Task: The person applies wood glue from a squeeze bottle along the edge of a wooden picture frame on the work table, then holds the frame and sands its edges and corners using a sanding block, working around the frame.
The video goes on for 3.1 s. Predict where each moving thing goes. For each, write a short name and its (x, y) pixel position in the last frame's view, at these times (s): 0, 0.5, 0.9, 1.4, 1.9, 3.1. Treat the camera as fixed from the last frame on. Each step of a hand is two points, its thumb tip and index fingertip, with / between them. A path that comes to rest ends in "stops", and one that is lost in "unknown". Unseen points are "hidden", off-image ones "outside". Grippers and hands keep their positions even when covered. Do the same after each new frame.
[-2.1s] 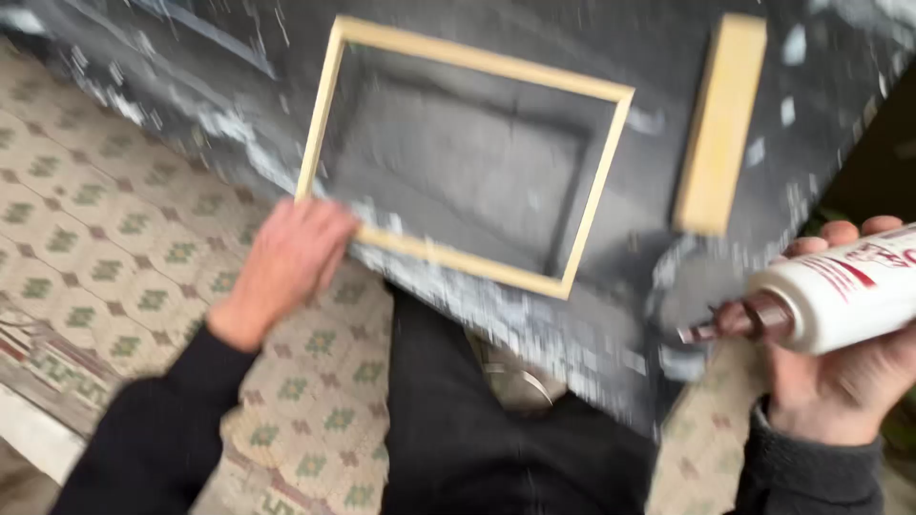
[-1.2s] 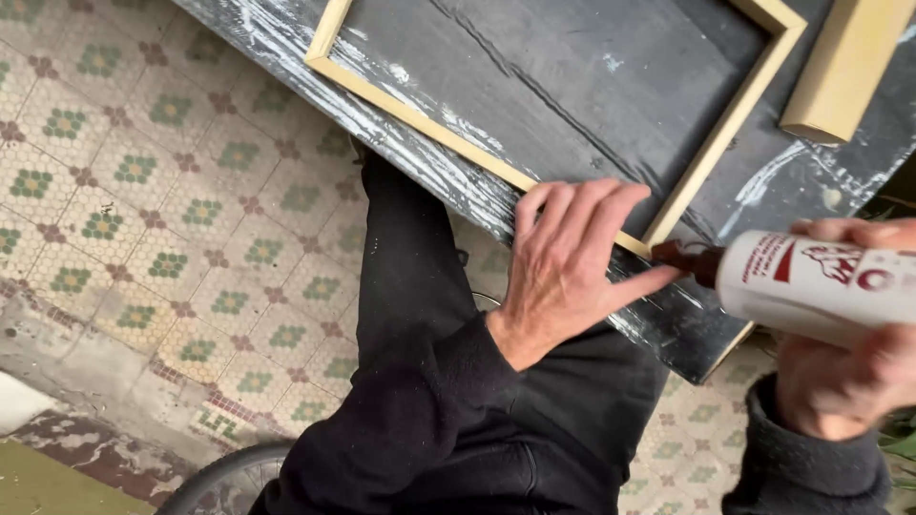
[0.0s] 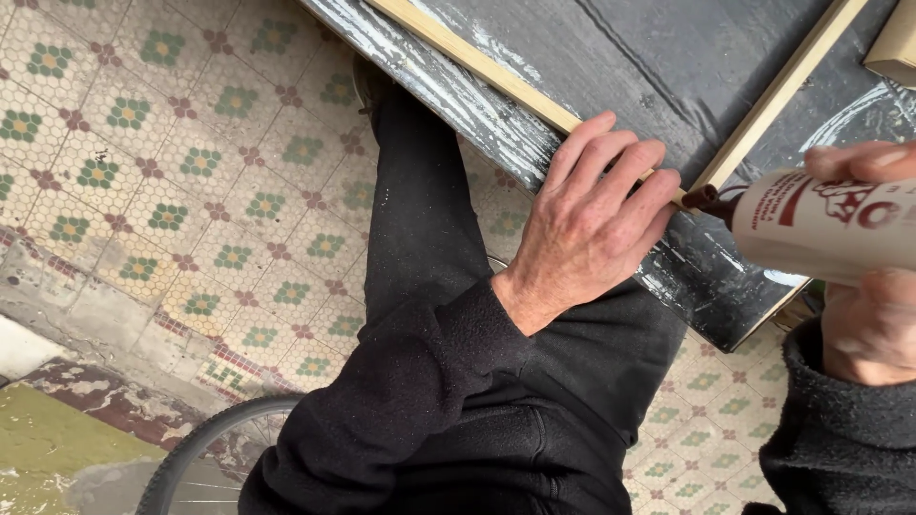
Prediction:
light wooden picture frame: (615, 64) (613, 66) (620, 7) outside outside (590, 63)
white wood glue squeeze bottle: (827, 226) (822, 229) (868, 276) (912, 321) outside (795, 241)
left hand: (666, 205)/(670, 179) (665, 200)/(666, 181) (663, 240)/(686, 182) (703, 322)/(760, 216) (541, 182)/(592, 96) (643, 227)/(610, 118)
right hand: (868, 243)/(861, 193) (860, 262)/(856, 200) unknown

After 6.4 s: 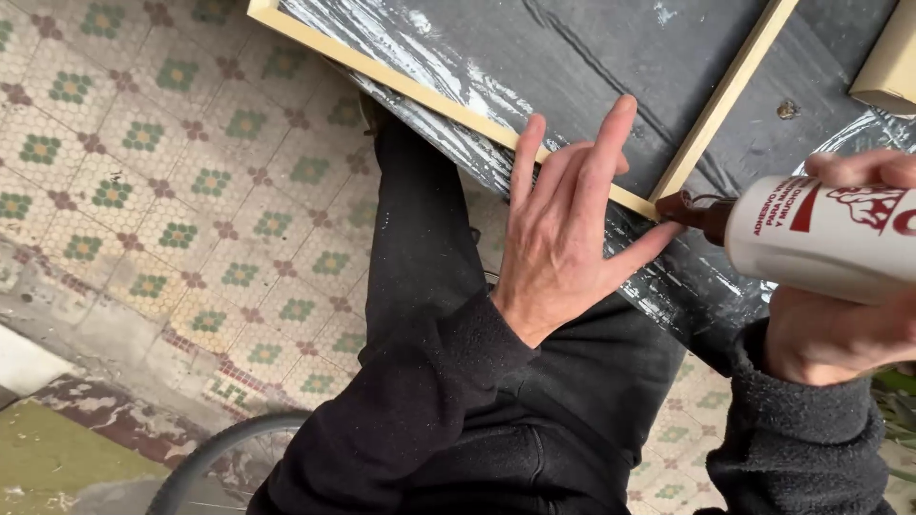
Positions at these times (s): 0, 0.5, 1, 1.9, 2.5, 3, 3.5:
light wooden picture frame: (551, 57) (535, 77) (549, 78) outside (661, 33) (611, 49) (590, 65)
white wood glue squeeze bottle: hidden (796, 243) (810, 243) (872, 333) outside hidden hidden
left hand: (674, 227)/(618, 107) (657, 235)/(620, 112) (621, 210)/(644, 132) (688, 242)/(680, 155) (519, 184)/(542, 90) (694, 229)/(660, 110) (693, 226)/(656, 112)

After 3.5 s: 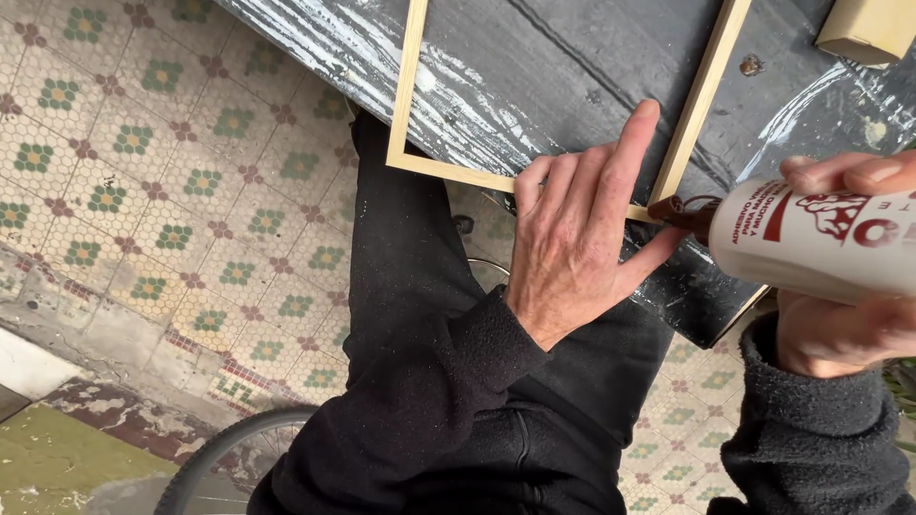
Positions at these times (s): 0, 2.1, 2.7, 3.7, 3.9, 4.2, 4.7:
light wooden picture frame: (561, 74) (614, 113) (614, 113) (644, 63) (645, 66) (654, 62) (676, 45)
left hand: (684, 232)/(636, 119) (404, 253)/(468, 188) (346, 241)/(451, 190) (603, 252)/(629, 217) (598, 248)/(626, 214) (598, 247)/(632, 211) (626, 241)/(666, 203)

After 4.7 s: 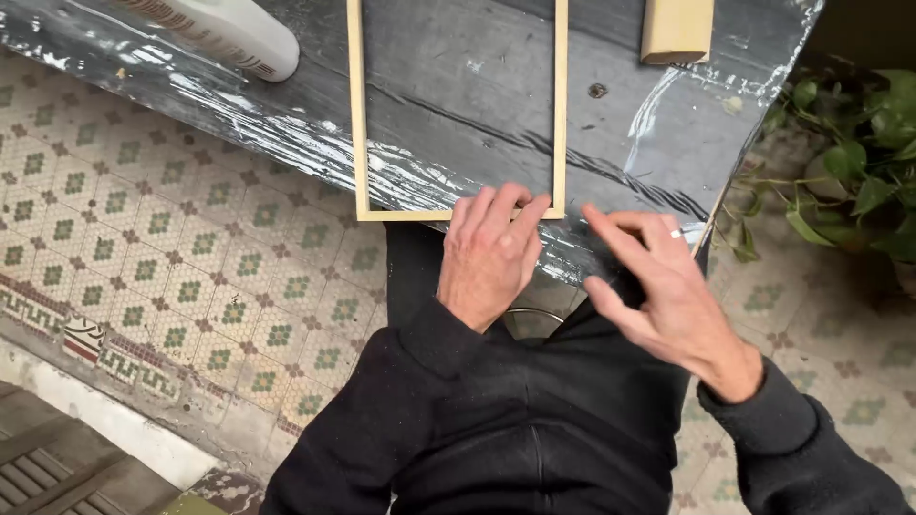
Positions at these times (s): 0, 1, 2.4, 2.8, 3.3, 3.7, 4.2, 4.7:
light wooden picture frame: (458, 89) (441, 114) (459, 240) (487, 247) (551, 240) (541, 248) (262, 439) (228, 420)
left hand: (532, 231)/(544, 194) (530, 227)/(538, 189) (597, 425)/(626, 377) (605, 438)/(631, 386) (623, 451)/(656, 403) (603, 458)/(641, 412) (615, 490)/(604, 483) (614, 457)/(591, 459)
right hand: (590, 284)/(586, 214) (569, 273)/(553, 216) (687, 444)/(667, 377) (688, 465)/(674, 401) (703, 479)/(684, 413) (733, 461)/(717, 443) outside/(728, 501) outside/(686, 437)

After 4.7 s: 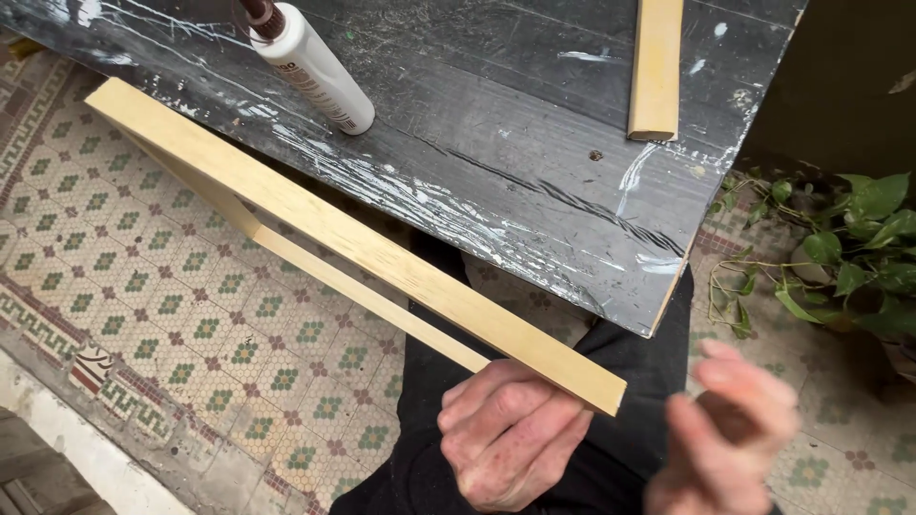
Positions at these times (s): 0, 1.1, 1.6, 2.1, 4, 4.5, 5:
light wooden picture frame: (358, 269) (201, 393) (199, 360) (219, 338) (212, 333) stops
white wood glue squeeze bottle: (315, 72) (315, 72) (365, 104) (464, 201) hidden (542, 201) outside
left hand: (602, 399)/(583, 384) (378, 365)/(354, 374) (344, 318)/(319, 325) (394, 306)/(366, 302) (418, 314)/(393, 308) (414, 319)/(396, 309) (381, 303)/(351, 302)
right hand: (650, 467)/(661, 398) (409, 125)/(308, 152) (458, 65)/(406, 49) (551, 198)/(541, 109) unknown

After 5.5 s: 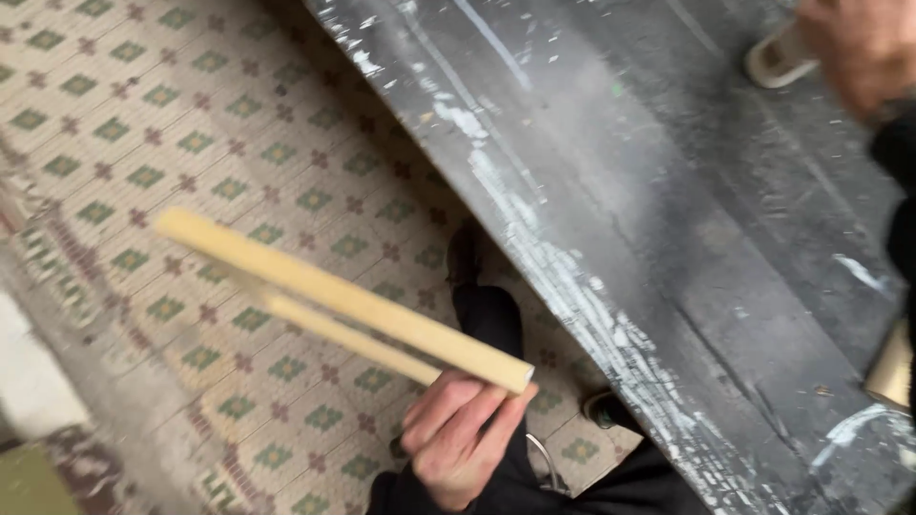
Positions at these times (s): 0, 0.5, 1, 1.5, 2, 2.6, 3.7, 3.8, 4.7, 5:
light wooden picture frame: (351, 318) (430, 358) (569, 427) (569, 447) (567, 460) (552, 448) (601, 449) (604, 444) (441, 397) (453, 430)
white wood glue squeeze bottle: (787, 51) (837, 64) stops
left hand: (530, 384)/(507, 376) (610, 413)/(586, 418) outside outside outside outside outside outside (606, 440)/(613, 403) outside/(563, 419)
right hand: (796, 35)/(810, 42) (594, 493)/(642, 396) outside outside outside outside outside outside (564, 488)/(676, 362) (578, 468)/(674, 377)

